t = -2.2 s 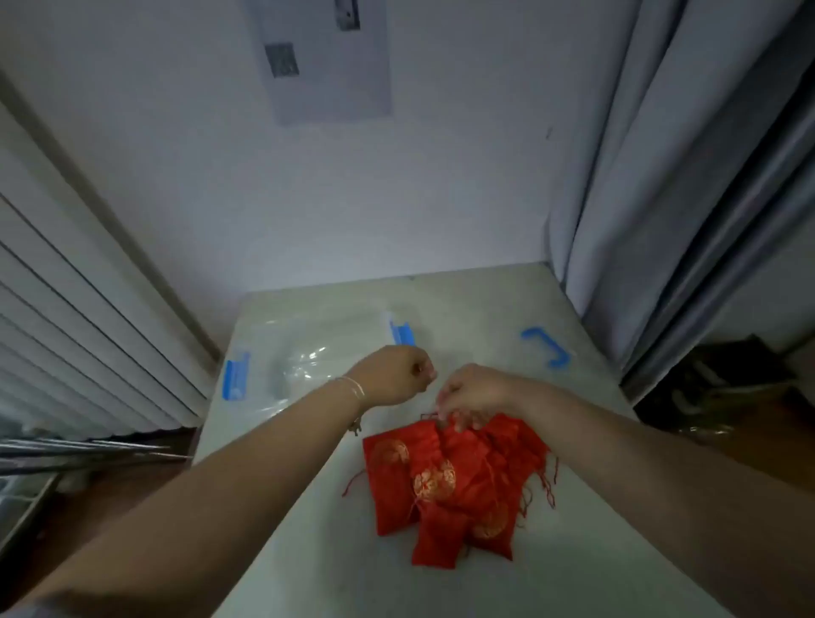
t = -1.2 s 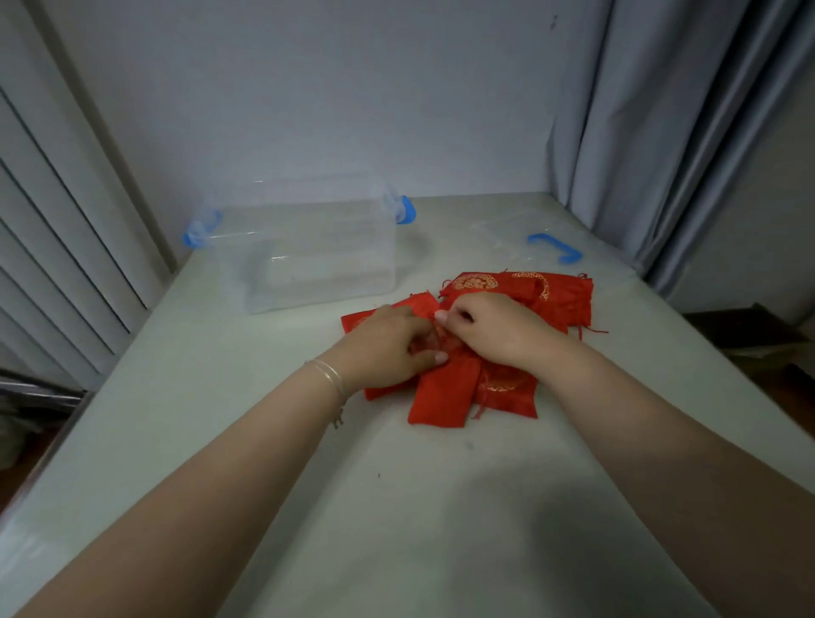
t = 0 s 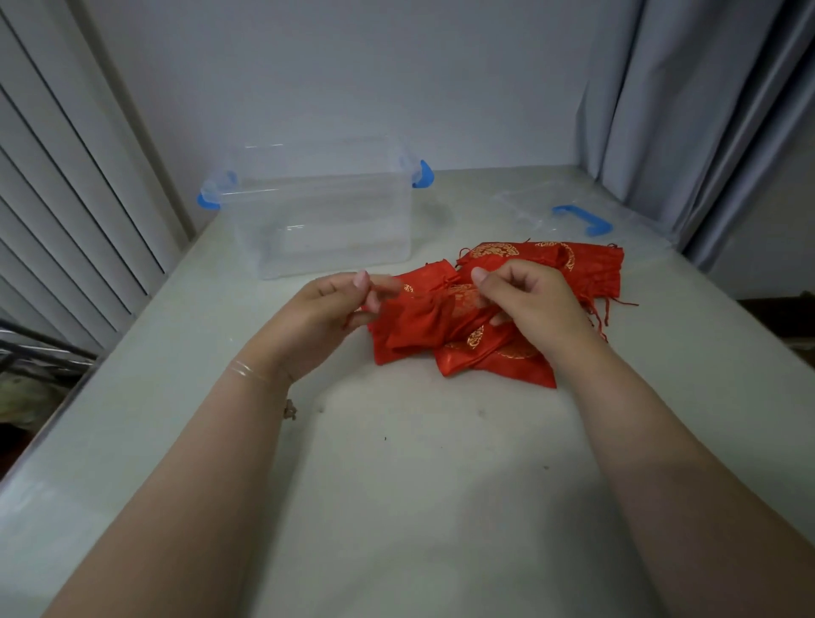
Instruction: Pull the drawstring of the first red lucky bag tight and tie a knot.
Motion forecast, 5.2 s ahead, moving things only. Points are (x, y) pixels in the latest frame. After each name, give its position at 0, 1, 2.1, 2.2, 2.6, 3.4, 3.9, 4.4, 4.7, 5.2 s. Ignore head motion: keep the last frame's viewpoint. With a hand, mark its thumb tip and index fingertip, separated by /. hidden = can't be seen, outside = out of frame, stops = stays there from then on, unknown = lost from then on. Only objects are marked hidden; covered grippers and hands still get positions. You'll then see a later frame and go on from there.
small plain red drawstring bag: (418, 321) (419, 375) (434, 369) (435, 365) (447, 377) (442, 356) (440, 346) (440, 346) (440, 335) (431, 338)
left hand: (379, 272)/(379, 311) (449, 353)/(446, 345) (435, 308)/(441, 299) (429, 306)/(431, 297) (440, 326)/(428, 295) (427, 304)/(442, 283) (426, 297)/(446, 291) (429, 297)/(445, 285) (405, 282)/(412, 279) (422, 272)/(418, 290)
right hand: (471, 270)/(484, 301) (450, 287)/(459, 303) (469, 274)/(460, 296) (472, 269)/(461, 297) (438, 322)/(425, 335) (441, 313)/(434, 313) (449, 303)/(438, 302) (449, 306)/(436, 312) (463, 299)/(463, 314) (450, 311)/(446, 324)

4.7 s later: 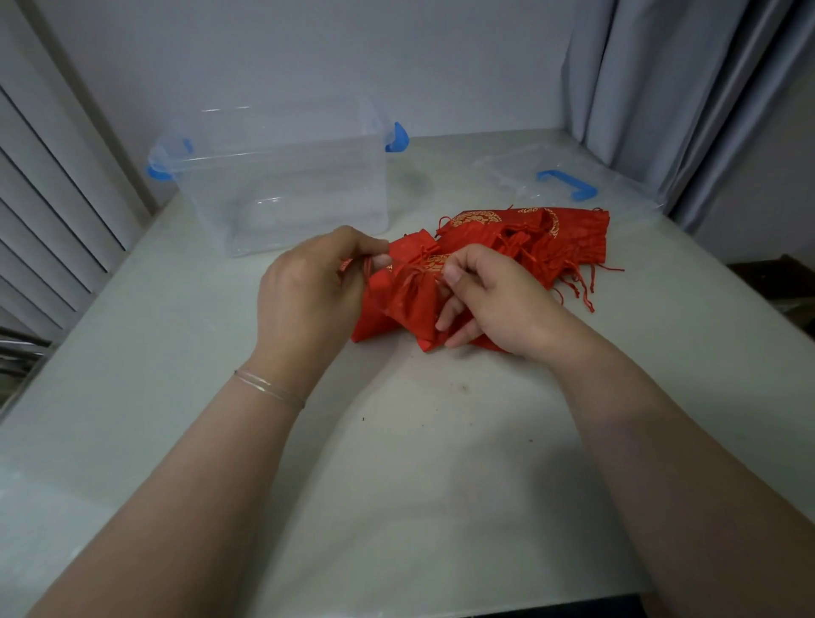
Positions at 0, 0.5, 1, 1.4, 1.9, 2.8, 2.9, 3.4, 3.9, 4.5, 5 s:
small plain red drawstring bag: (415, 306) (402, 307) (406, 328) (407, 336) (408, 334) (402, 332) (401, 331) (408, 319) (431, 324) (399, 318) (406, 313)
left hand: (375, 250)/(384, 247) (391, 237)/(387, 257) (403, 267)/(396, 268) (409, 302)/(395, 311) (403, 305)/(407, 296) (408, 283)/(413, 286) (406, 283)/(410, 283) (406, 291)/(402, 282) (398, 286)/(413, 264) (403, 276)/(415, 264) (390, 267)/(388, 267)
right hand: (440, 267)/(440, 283) (426, 281)/(422, 295) (422, 279)/(432, 294) (404, 273)/(414, 287) (409, 264)/(419, 284) (428, 248)/(419, 281) (429, 246)/(422, 279) (429, 252)/(411, 262) (409, 282)/(419, 295) (416, 282)/(406, 272) (425, 282)/(422, 283)

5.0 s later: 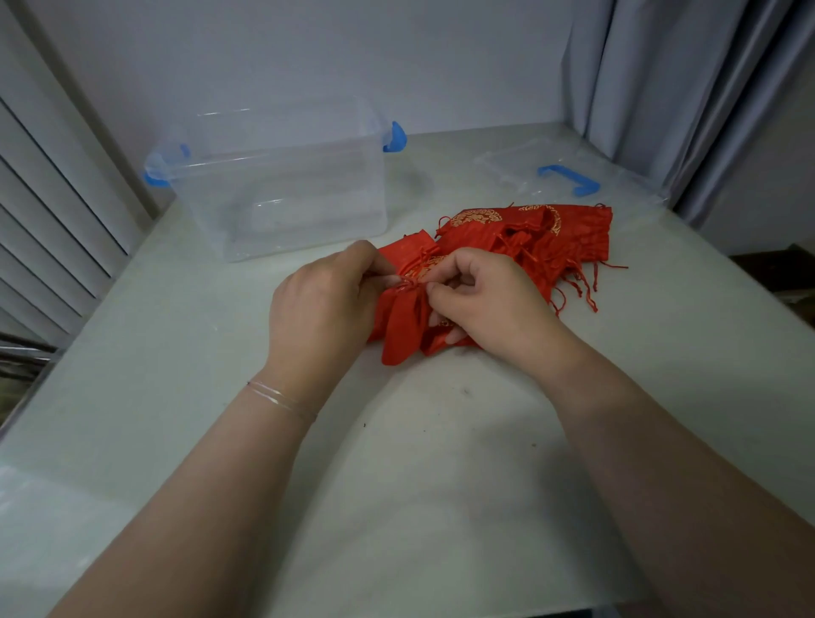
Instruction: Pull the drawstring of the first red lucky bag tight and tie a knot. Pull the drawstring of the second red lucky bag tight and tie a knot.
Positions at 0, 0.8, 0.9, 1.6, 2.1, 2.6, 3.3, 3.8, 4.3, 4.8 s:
small plain red drawstring bag: (404, 325) (304, 288) (288, 298) (260, 307) stops
small plain red drawstring bag: hidden hidden hidden (377, 285) (411, 326) (417, 306) (361, 331) (377, 331) (386, 331) (381, 315)
left hand: (389, 272)/(388, 272) (315, 252)/(295, 244) (295, 271)/(268, 264) (365, 262)/(359, 261) (388, 282)/(384, 277) (367, 263)/(367, 301) (396, 291)/(405, 285) (413, 301)/(412, 297) (400, 272)/(401, 262) (380, 270)/(378, 258)
right hand: (425, 286)/(422, 288) (397, 303)/(394, 287) (390, 315)/(388, 299) (412, 265)/(416, 224) (421, 273)/(430, 300) (471, 230)/(472, 273) (426, 259)/(429, 291) (414, 275)/(404, 269) (424, 255)/(419, 267) (406, 280)/(404, 301)

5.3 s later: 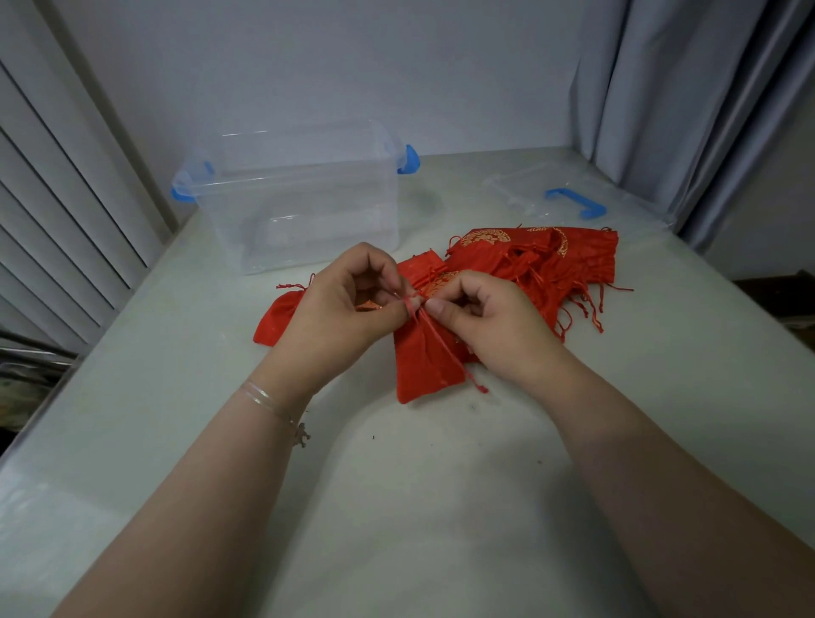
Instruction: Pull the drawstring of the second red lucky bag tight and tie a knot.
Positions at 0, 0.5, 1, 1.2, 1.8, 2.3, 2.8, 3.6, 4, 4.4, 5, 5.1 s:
small plain red drawstring bag: (427, 358) (429, 345) (429, 348) (428, 353) (427, 340) (412, 340) (407, 338) (409, 343) (409, 353) (414, 341) (416, 334) (421, 333)
left hand: (412, 307)/(395, 291) (396, 298)/(413, 288) (408, 303)/(419, 298) (413, 301)/(425, 298) (396, 295)/(417, 295) (412, 296)/(428, 295) (415, 273)/(420, 287) (414, 285)/(414, 311) (425, 331)/(422, 323) (416, 305)/(419, 305) (404, 314)/(406, 305) (413, 319)/(413, 309)
right hand: (425, 302)/(430, 309) (414, 299)/(426, 312) (428, 308)/(416, 294) (431, 309)/(427, 303) (443, 300)/(440, 298) (437, 297)/(435, 297) (437, 298)/(435, 296) (420, 302)/(418, 296) (415, 314)/(407, 313) (425, 317)/(407, 306) (424, 302)/(420, 300) (430, 297)/(414, 283)

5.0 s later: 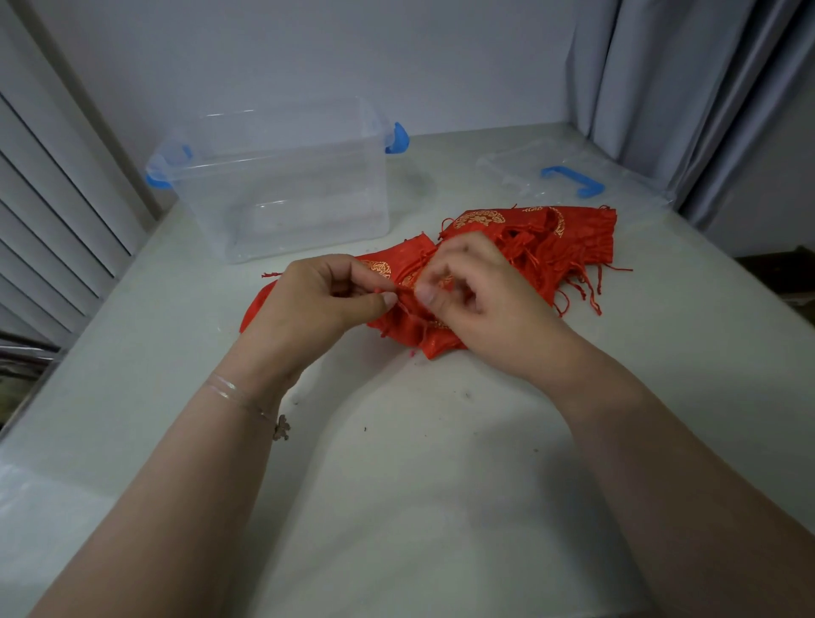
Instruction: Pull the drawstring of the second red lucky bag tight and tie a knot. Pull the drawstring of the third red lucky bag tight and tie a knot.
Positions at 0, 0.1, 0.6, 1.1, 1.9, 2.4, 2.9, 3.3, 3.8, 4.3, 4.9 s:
small plain red drawstring bag: (405, 322) (410, 321) (444, 355) (420, 352) (410, 357) (413, 346) (402, 339) (279, 310) (241, 322) stops
red drawstring bag with gold emblem: (388, 262) (388, 262) (388, 262) (388, 262) (388, 262) (388, 262) (388, 262) (388, 262) (335, 274) (282, 289) (351, 344)
left hand: (394, 301)/(395, 291) (403, 306)/(402, 295) (405, 293)/(415, 277) (406, 293)/(417, 283) (399, 292)/(406, 296) (392, 293)/(396, 289) (397, 276)/(399, 262) (258, 257)/(261, 255) (321, 262)/(325, 267) (327, 219)/(306, 291) (311, 248)/(338, 256)
right hand: (414, 288)/(410, 286) (420, 283)/(404, 268) (413, 286)/(433, 318) (420, 293)/(409, 295) (421, 308)/(416, 306) (435, 300)/(436, 301) (428, 281)/(430, 279) (428, 270)/(427, 257) (396, 252)/(437, 242) (386, 252)/(395, 241) (413, 278)/(429, 296)

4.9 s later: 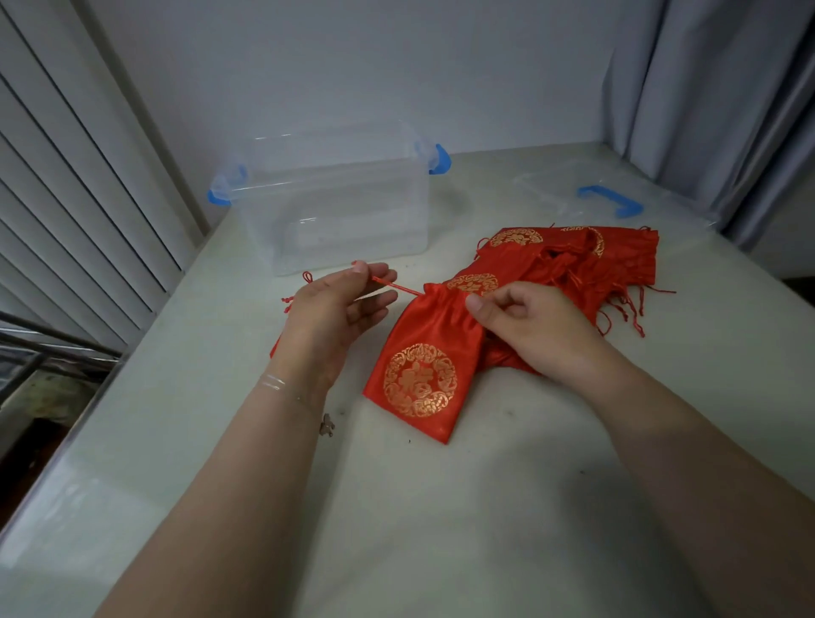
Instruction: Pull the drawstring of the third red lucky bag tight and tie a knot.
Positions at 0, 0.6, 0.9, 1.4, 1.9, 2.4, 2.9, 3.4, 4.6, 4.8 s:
red drawstring bag with gold emblem: (427, 363) (436, 375) (422, 382) (443, 391) (411, 426) (425, 412) (474, 369) (460, 398) (419, 398) (415, 401)
left hand: (362, 266)/(386, 273) (394, 255)/(413, 296) (429, 273)/(445, 299) (473, 303)/(453, 288) (477, 367)/(467, 313) (452, 330)/(458, 325) (431, 315)/(439, 300) (438, 329)/(455, 322) (454, 330)/(447, 320) (459, 331)/(448, 325)
right hand: (461, 297)/(473, 315) (480, 318)/(504, 335) (468, 298)/(477, 287) (452, 298)/(439, 311) (463, 299)/(463, 324) (496, 272)/(472, 299) (475, 319)/(472, 325) (464, 311)/(450, 308) (455, 308)/(461, 315) (444, 312)/(452, 313)

